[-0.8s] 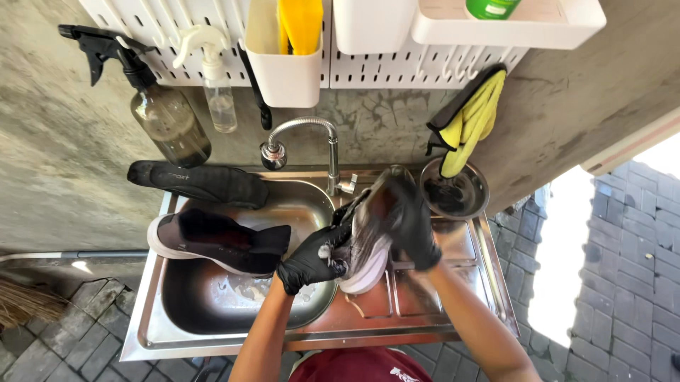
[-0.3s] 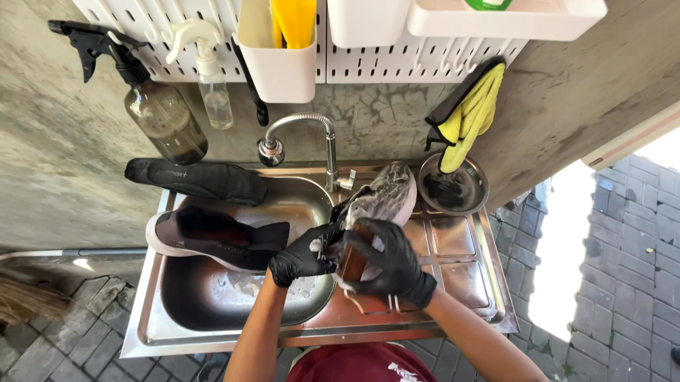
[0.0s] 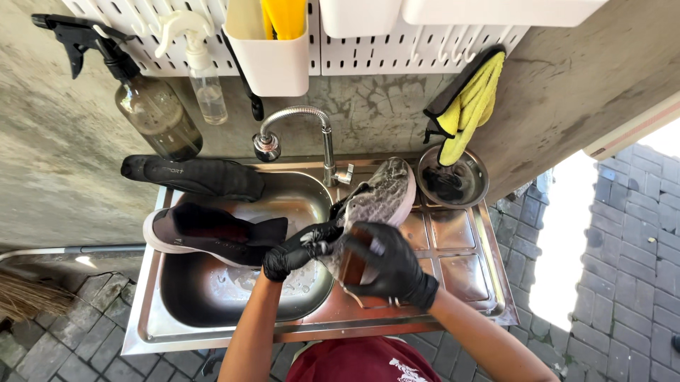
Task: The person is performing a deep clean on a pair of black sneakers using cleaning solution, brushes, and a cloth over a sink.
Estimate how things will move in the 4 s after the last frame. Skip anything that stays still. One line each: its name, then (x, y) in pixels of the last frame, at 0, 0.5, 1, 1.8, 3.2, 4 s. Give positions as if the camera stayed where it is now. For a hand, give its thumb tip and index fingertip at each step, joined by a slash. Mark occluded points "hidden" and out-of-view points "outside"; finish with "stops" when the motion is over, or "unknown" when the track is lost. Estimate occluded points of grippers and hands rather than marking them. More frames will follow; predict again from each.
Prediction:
soapy black sneaker with white sole: (370, 215) (365, 219) (360, 225) (356, 230) (358, 235) (362, 233)
brown wooden scrub brush: (357, 258) (377, 228) (377, 235) (378, 234) (406, 223) (454, 185)
left hand: (333, 234)/(346, 221) (349, 232)/(351, 222) (347, 246)/(353, 225) (350, 255)/(361, 221) (351, 248)/(342, 229) (364, 225)/(357, 213)
right hand: (341, 288)/(341, 240) (346, 262)/(365, 220) (356, 256)/(378, 208) (358, 238)/(385, 209) (389, 236)/(407, 203) (441, 191)/(467, 165)

